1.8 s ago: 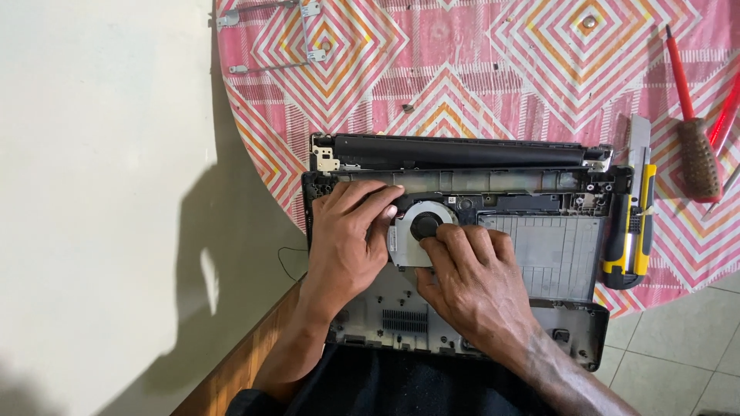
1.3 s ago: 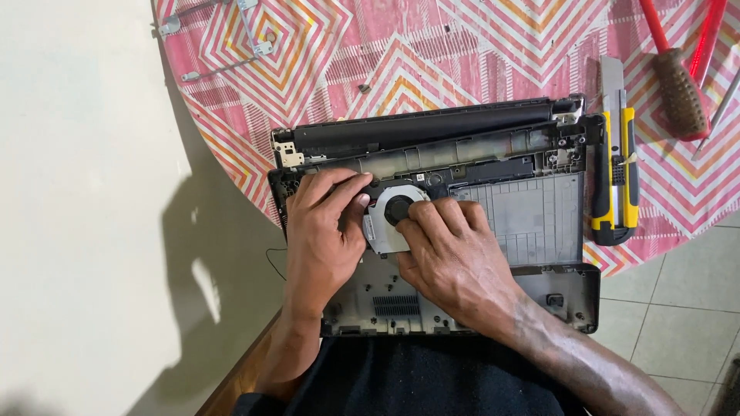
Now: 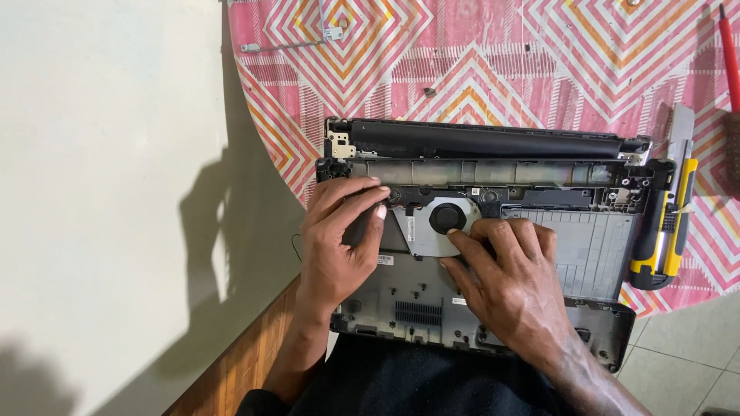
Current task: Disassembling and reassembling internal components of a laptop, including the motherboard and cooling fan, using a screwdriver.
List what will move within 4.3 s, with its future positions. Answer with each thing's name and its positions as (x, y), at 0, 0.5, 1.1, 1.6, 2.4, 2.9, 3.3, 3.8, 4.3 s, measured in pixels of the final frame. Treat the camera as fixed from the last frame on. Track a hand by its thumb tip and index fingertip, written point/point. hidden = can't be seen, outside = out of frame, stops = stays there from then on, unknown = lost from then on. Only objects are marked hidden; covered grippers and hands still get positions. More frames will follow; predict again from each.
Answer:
left hand: (381, 206)/(388, 190) (413, 199)/(413, 183) (415, 205)/(424, 184) (427, 206)/(422, 182) (429, 204)/(424, 181) (431, 216)/(418, 173) (419, 241)/(407, 202) (397, 233)/(375, 200) (388, 221)/(380, 199)
right hand: (442, 262)/(452, 234) (445, 259)/(449, 233) (448, 261)/(453, 234) (460, 264)/(478, 224) (478, 213)/(473, 191) (499, 229)/(488, 198) (486, 264)/(488, 222) (484, 264)/(482, 226) (481, 260)/(490, 220)

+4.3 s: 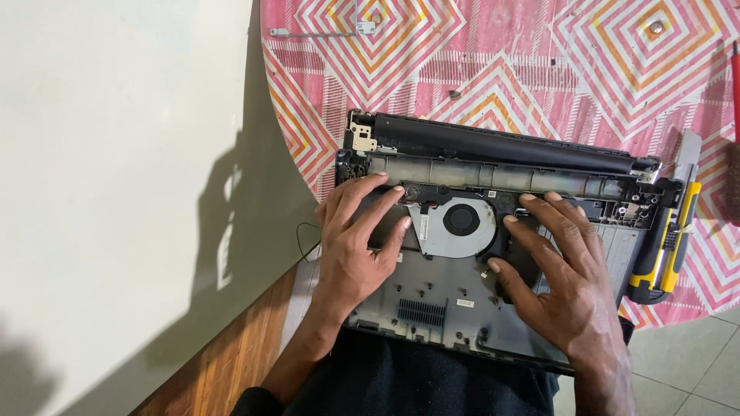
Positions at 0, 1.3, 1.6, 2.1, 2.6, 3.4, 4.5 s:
red screwdriver with brown handle: (737, 144) (737, 144) (737, 144) (737, 144) (737, 144) (737, 144) outside
left hand: (407, 215)/(401, 193) (435, 274)/(427, 181) (432, 258)/(423, 176) (431, 255)/(423, 176) (438, 255)/(429, 179) (367, 115)/(371, 91) outside
right hand: (494, 261)/(508, 222) (465, 266)/(491, 209) (456, 256)/(481, 206) (455, 252)/(479, 207) (474, 266)/(501, 218) outside outside

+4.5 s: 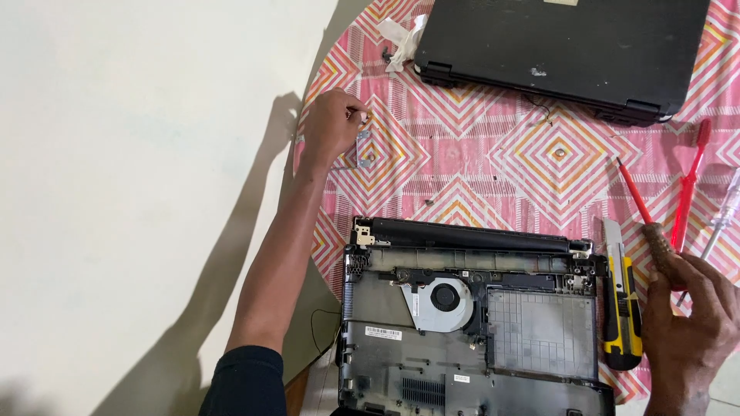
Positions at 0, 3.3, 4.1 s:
red screwdriver with brown handle: (653, 231) outside (557, 385)
left hand: (363, 111)/(368, 108) (452, 384)/(455, 371) (443, 367)/(449, 355)
right hand: (664, 275)/(675, 256) outside outside/(613, 375)

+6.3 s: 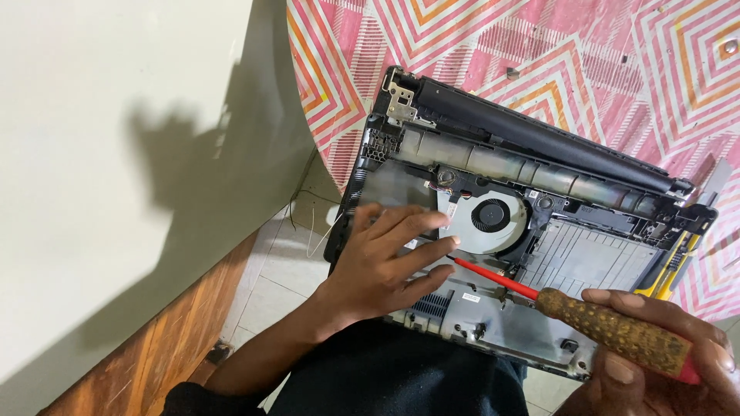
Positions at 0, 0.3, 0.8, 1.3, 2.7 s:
red screwdriver with brown handle: (575, 312) (600, 329) (643, 354) (672, 349) (645, 342)
left hand: (455, 266)/(452, 248) (466, 271)/(473, 263) (469, 274)/(467, 261) (439, 245)/(473, 237) (462, 246)/(483, 246)
right hand: (633, 354)/(713, 344) (668, 375)/(738, 346) outside/(711, 346) outside/(726, 354) outside/(703, 336)

